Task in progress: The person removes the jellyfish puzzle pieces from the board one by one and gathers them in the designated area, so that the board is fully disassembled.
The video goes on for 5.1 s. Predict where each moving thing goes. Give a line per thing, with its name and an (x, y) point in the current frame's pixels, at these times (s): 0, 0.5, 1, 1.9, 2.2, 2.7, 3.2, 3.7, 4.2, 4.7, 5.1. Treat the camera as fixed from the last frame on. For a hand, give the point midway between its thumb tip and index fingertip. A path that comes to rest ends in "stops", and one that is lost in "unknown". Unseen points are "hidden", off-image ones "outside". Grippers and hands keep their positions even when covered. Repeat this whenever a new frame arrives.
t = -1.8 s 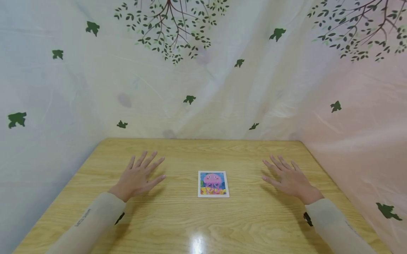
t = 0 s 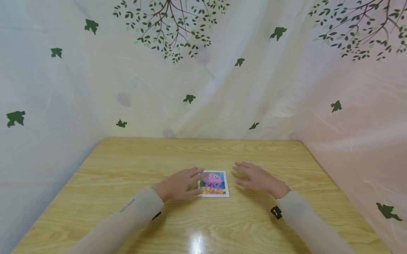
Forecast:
blue and pink corner puzzle piece: (220, 176) (220, 176) (220, 176) (220, 176) (221, 175) (220, 174) (226, 172) (255, 171) (273, 175) stops
left hand: (206, 183) (216, 189) stops
right hand: (235, 174) (230, 176) (225, 177) (223, 177) (223, 177) (222, 174) (228, 171) (255, 169) (273, 174) (273, 175) (271, 170)

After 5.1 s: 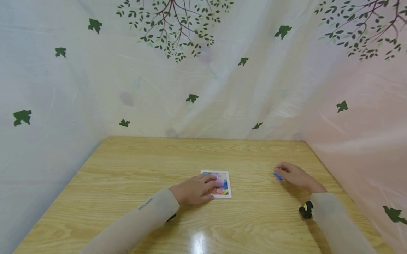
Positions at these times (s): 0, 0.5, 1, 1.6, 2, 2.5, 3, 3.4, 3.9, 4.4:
pink jellyfish face puzzle piece: (215, 174) (215, 174) (215, 174) (215, 174) (215, 174) (215, 174) (215, 176) (215, 176) (219, 172) (243, 172)
right hand: (274, 171) (256, 168) (239, 169) (221, 175) (218, 176) (218, 177) (219, 176) (217, 174) (220, 172) (243, 171)

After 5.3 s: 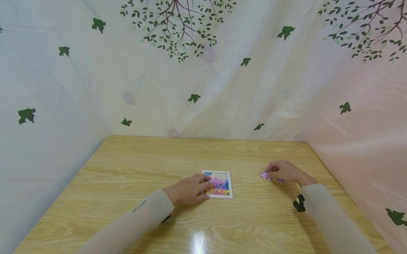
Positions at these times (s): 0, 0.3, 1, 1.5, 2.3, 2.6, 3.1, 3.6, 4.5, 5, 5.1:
blue corner puzzle piece with pink tab: (208, 174) (208, 174) (208, 174) (208, 174) (208, 174) (208, 174) (208, 174) (208, 176) (218, 174) (241, 175) (245, 174)
right hand: (266, 175) (266, 175) (265, 173) (253, 171) (219, 175) (212, 177) (210, 177) (210, 176) (217, 172) (241, 173) (245, 172)

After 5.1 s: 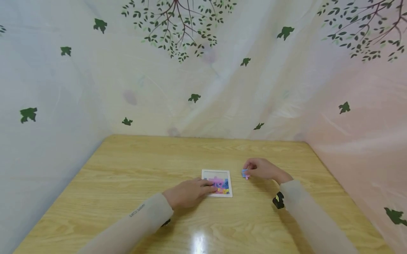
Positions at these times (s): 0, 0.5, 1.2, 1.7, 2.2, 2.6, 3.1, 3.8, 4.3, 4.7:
blue corner puzzle piece with pink tab: (245, 174) (253, 175) stops
pink and dark blue edge puzzle piece: (225, 183) (225, 183) (225, 183) (225, 183) (225, 183) (225, 183) (225, 182) (226, 181) (227, 178) (245, 178)
right hand: (245, 172) (252, 173) (252, 170) (242, 172) (230, 180) (226, 182) (225, 184) (225, 182) (228, 177) (245, 176)

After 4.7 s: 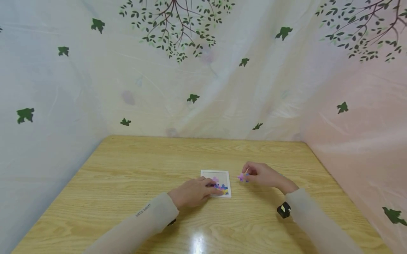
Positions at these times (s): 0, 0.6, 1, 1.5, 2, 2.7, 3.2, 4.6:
pink and dark blue edge puzzle piece: (244, 178) (279, 183) (282, 187) stops
pink and purple tentacle puzzle piece: (216, 181) (216, 181) (216, 181) (216, 181) (216, 181) (216, 181) (216, 181) (226, 177)
left hand: (218, 194) (217, 195) (217, 194) (217, 194) (214, 192) (213, 194) (211, 194) (209, 193)
right hand: (244, 176) (279, 182) (281, 185) (280, 186) (273, 179) (239, 179) (219, 180) (225, 175)

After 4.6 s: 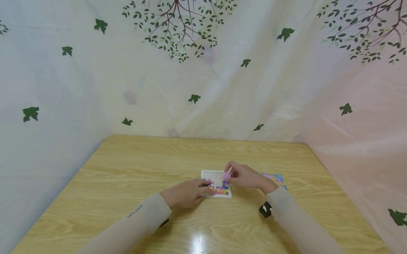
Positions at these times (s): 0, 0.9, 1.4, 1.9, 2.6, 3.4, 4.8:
pink and purple tentacle puzzle piece: (227, 178) (267, 186) (268, 187) stops
green and pink edge puzzle piece: (209, 183) (209, 183) (209, 183) (209, 183) (209, 183) (209, 183) (221, 180)
right hand: (226, 176) (267, 183) (268, 186) (263, 181) (233, 179) (211, 183) (222, 177)

